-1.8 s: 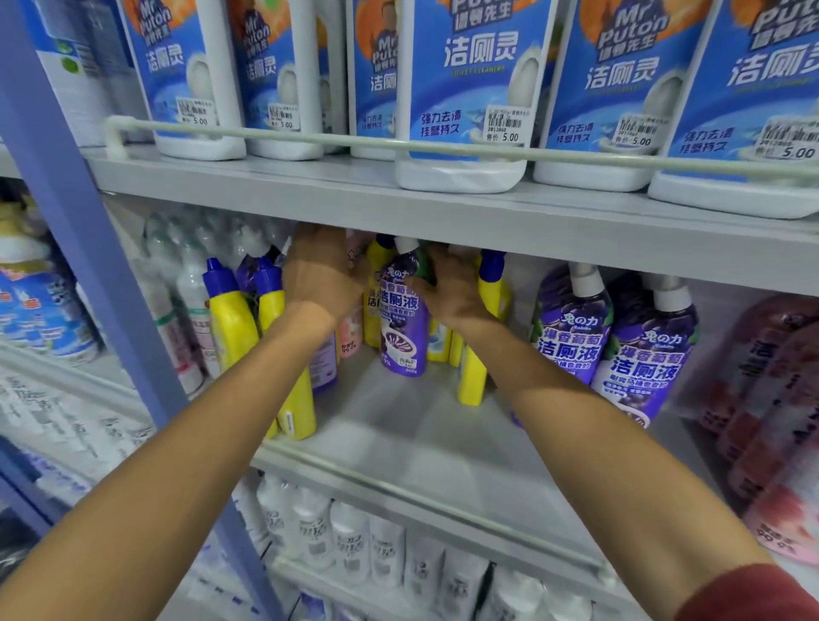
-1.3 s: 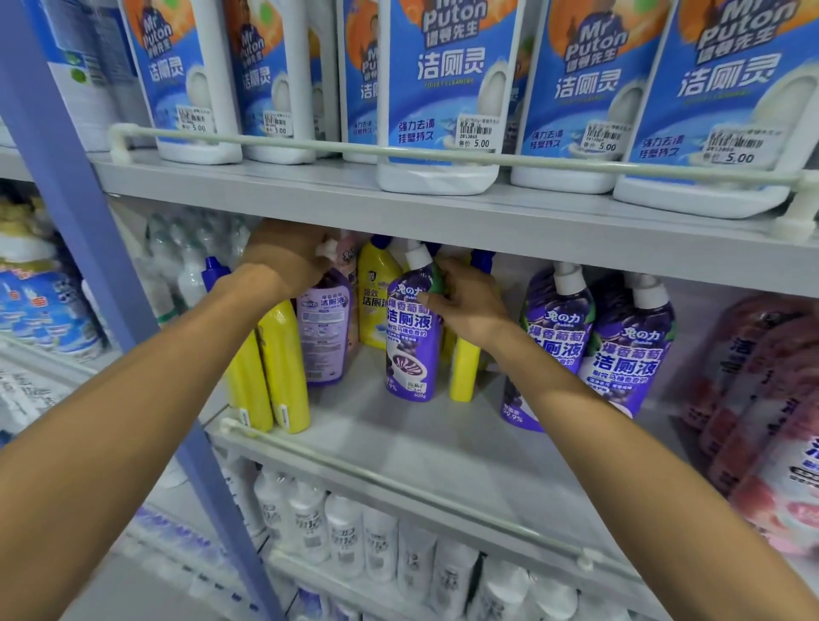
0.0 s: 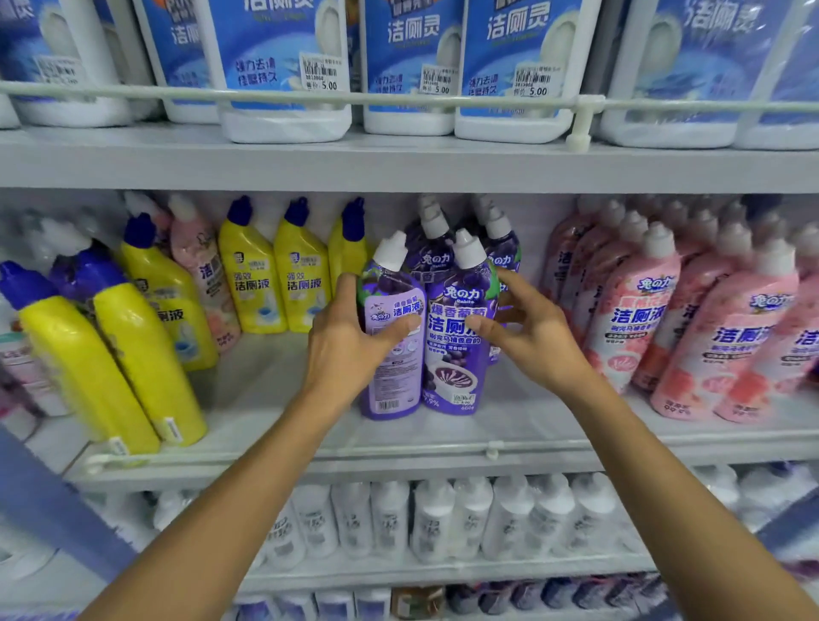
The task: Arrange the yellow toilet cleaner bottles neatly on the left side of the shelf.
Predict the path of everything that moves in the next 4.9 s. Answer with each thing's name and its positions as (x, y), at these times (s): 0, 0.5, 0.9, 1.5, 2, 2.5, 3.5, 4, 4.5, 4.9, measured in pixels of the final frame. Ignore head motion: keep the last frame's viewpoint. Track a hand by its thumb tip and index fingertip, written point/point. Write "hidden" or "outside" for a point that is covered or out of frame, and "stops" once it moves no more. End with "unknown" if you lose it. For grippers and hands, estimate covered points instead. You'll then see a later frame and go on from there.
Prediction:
purple toilet cleaner bottle: (458, 330) (459, 334) (456, 334) (455, 332) (510, 333) (504, 325) (493, 313) stops
purple toilet cleaner bottle: (392, 333) (379, 342) (381, 342) (385, 333) (438, 328) (433, 320) (439, 306) stops
left hand: (422, 319)/(370, 301) (402, 344)/(373, 285) (407, 354)/(379, 289) (404, 379)/(372, 339) (455, 371)/(412, 337) (446, 362)/(408, 336) (408, 376)/(380, 325) (275, 376)/(242, 324) (161, 276)/(113, 231) (105, 317)/(64, 310)
right hand: (469, 320)/(481, 273) (468, 320)/(486, 274) (468, 319)/(484, 275) (455, 347)/(468, 320) (482, 373)/(534, 324) (481, 363)/(531, 312) (487, 376)/(524, 320) (314, 363)/(325, 301) (202, 271)/(201, 236) (112, 318)/(104, 304)

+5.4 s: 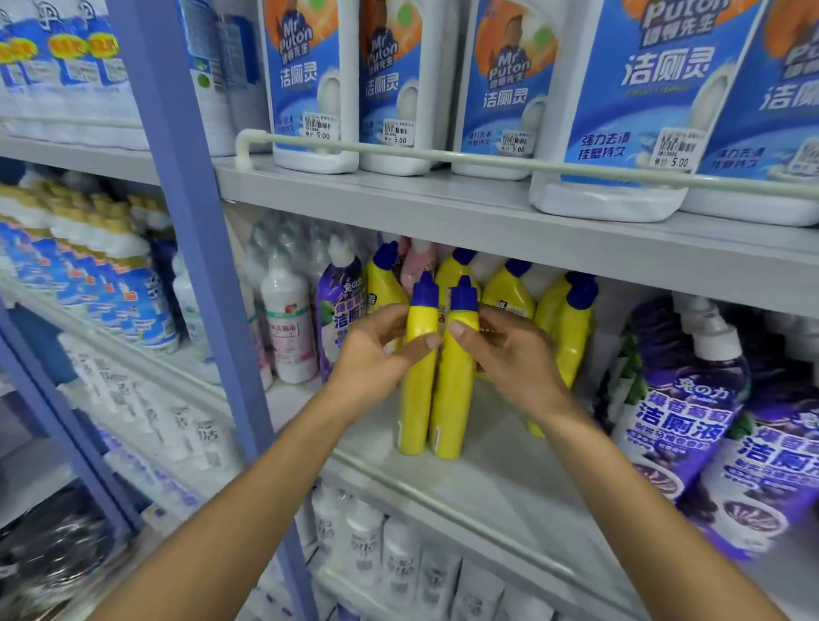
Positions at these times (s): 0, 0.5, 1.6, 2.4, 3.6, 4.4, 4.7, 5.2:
purple toilet cleaner bottle: (342, 307) (342, 307) (315, 318) (335, 324) (439, 331) (448, 340) stops
yellow toilet cleaner bottle: (418, 365) (467, 347) (433, 327) stops
yellow toilet cleaner bottle: (454, 371) (503, 353) (521, 333) stops
yellow toilet cleaner bottle: (385, 288) (385, 288) (385, 288) (395, 333) (554, 377) (571, 370) stops
pink toilet cleaner bottle: (391, 247) (391, 247) (391, 247) (391, 247) (391, 247) (375, 297) stops
pink toilet cleaner bottle: (418, 265) (418, 265) (418, 265) (418, 265) (418, 265) (393, 319) (405, 308) (413, 307)
left hand: (437, 340)/(434, 321) (464, 381)/(460, 350) (361, 330)/(348, 294) (347, 315)/(335, 273) (422, 329)/(414, 287) (368, 282)/(357, 257) (383, 284)/(369, 263) (383, 293)/(372, 274)
right hand: (459, 324)/(454, 315) (487, 365)/(515, 344) (387, 333)/(417, 290) (409, 287)/(405, 264) (557, 329)/(606, 285) (346, 274)/(376, 237) (377, 266)/(397, 245) (418, 238)/(428, 234)

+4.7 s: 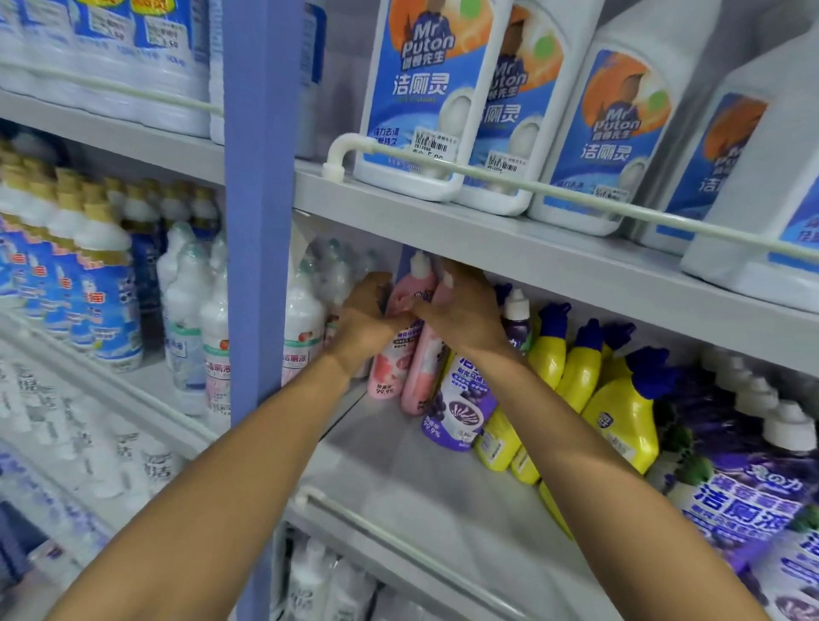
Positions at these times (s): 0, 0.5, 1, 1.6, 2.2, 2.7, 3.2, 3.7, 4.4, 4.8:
pink toilet cleaner bottle: (401, 330) (398, 330) (362, 405) (550, 517) outside outside outside outside outside outside
pink toilet cleaner bottle: (429, 348) (431, 346) (427, 415) (592, 509) outside outside outside outside outside outside
left hand: (412, 321)/(398, 296) (409, 330)/(396, 307) (391, 379)/(386, 345) (508, 478)/(507, 433) outside/(805, 577) outside outside outside outside outside
right hand: (412, 301)/(433, 280) (452, 275)/(460, 272) (449, 328)/(458, 310) (539, 478)/(600, 404) outside outside outside outside outside outside

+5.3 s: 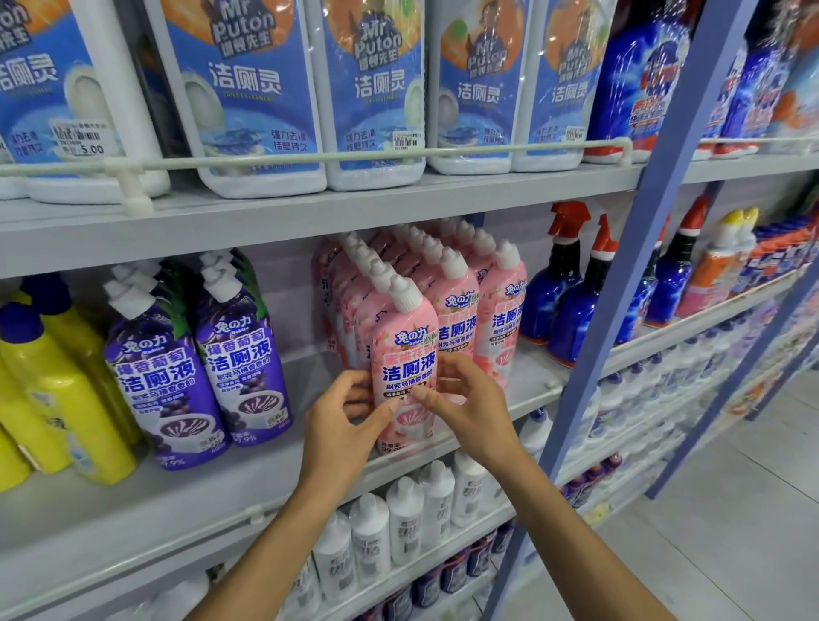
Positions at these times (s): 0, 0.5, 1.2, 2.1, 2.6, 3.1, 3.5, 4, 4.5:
yellow toilet cleaner bottle: (8, 464) (8, 464) (8, 464) (8, 464) (8, 464) (8, 464) outside outside outside
pink toilet cleaner bottle: (404, 368) (404, 363) (400, 365) (374, 384) stops
left hand: (400, 402)/(385, 383) (398, 396)/(387, 377) (391, 399)/(378, 375) (198, 492)/(177, 415) outside outside outside outside outside
right hand: (415, 387)/(428, 355) (417, 384)/(427, 353) (412, 388)/(422, 358) (309, 471)/(338, 385) outside/(25, 395) outside outside outside outside

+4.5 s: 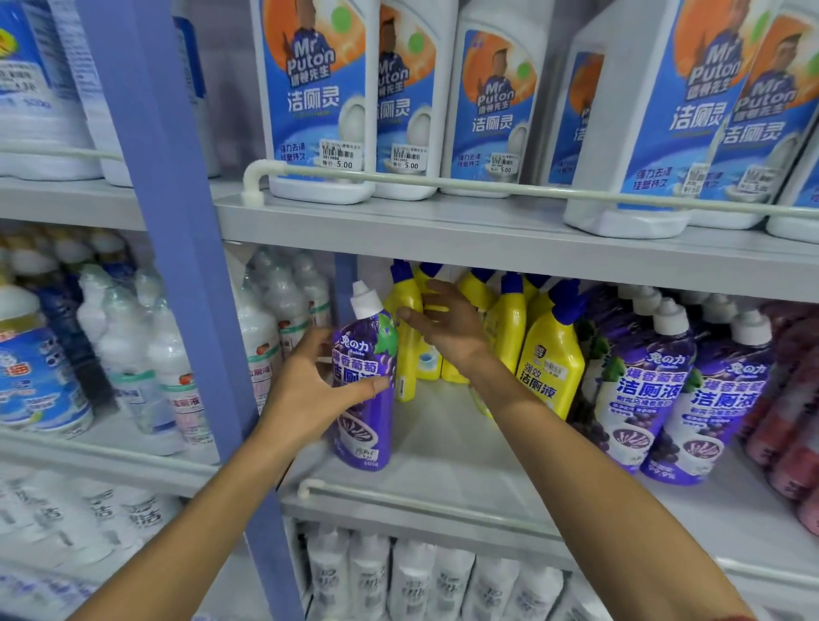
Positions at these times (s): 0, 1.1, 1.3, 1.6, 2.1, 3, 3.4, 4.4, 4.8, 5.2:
purple toilet cleaner bottle: (365, 382) (692, 437) (690, 431) (665, 422) (671, 416) stops
yellow toilet cleaner bottle: (404, 333) (407, 334) (407, 334) (407, 334) (407, 334) (400, 331) (401, 333) (357, 377) (377, 371) (396, 356)
yellow toilet cleaner bottle: (549, 362) (549, 362) (549, 362) (549, 362) (549, 362) (545, 376) (543, 372) (427, 368) (434, 375) (452, 357)
left hand: (385, 385)/(353, 336) (681, 458)/(662, 415) (676, 452)/(656, 410) (657, 440)/(630, 395) (572, 420)/(555, 372) (423, 332)/(395, 297) (432, 338)/(398, 302) (373, 388)/(341, 358) (394, 382)/(371, 356) (393, 371)/(386, 347)
right hand: (399, 311)/(423, 288) (719, 449)/(722, 417) (698, 452)/(706, 417) (673, 445)/(686, 411) (690, 443)/(719, 395) (531, 333)/(556, 296) (546, 349)/(583, 289) (421, 339)/(441, 309) (429, 362)/(450, 330) (463, 349)/(474, 312)

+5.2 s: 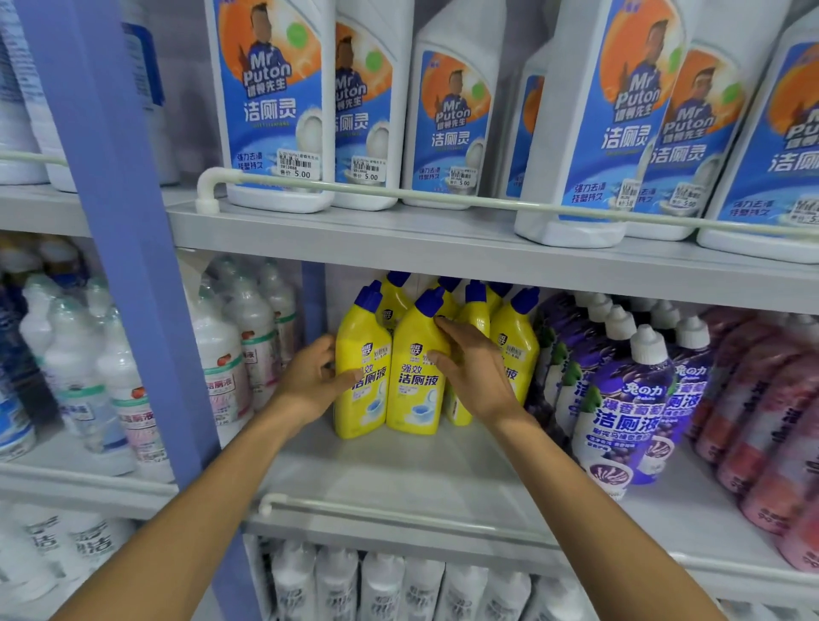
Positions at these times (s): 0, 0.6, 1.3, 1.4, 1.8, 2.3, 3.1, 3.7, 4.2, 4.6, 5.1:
yellow toilet cleaner bottle: (362, 365) (316, 369) (305, 366) stops
yellow toilet cleaner bottle: (472, 327) (472, 327) (472, 327) (472, 327) (469, 352) (468, 361) (404, 383) (417, 357) (385, 346) (387, 341) (387, 340)
yellow toilet cleaner bottle: (417, 365) (371, 361) (358, 352) stops
yellow toilet cleaner bottle: (514, 348) (514, 348) (514, 348) (514, 348) (514, 360) (505, 365) (480, 393) (476, 365) (447, 350) (444, 343) (444, 343)
left hand: (360, 381)/(353, 356) (330, 380)/(310, 368) (345, 388)/(319, 334) (395, 397)/(373, 338) (505, 364)/(471, 319) (480, 360)/(464, 322) (399, 390)/(391, 351) (433, 362)/(391, 324) (398, 360)/(373, 338) stops
right hand: (430, 357)/(440, 321) (385, 364)/(395, 326) (422, 372)/(440, 326) (446, 377)/(465, 330) (498, 345)/(529, 311) (492, 357)/(515, 341) (486, 389)/(496, 365) (477, 365)/(489, 334) (444, 369)/(460, 341) stops

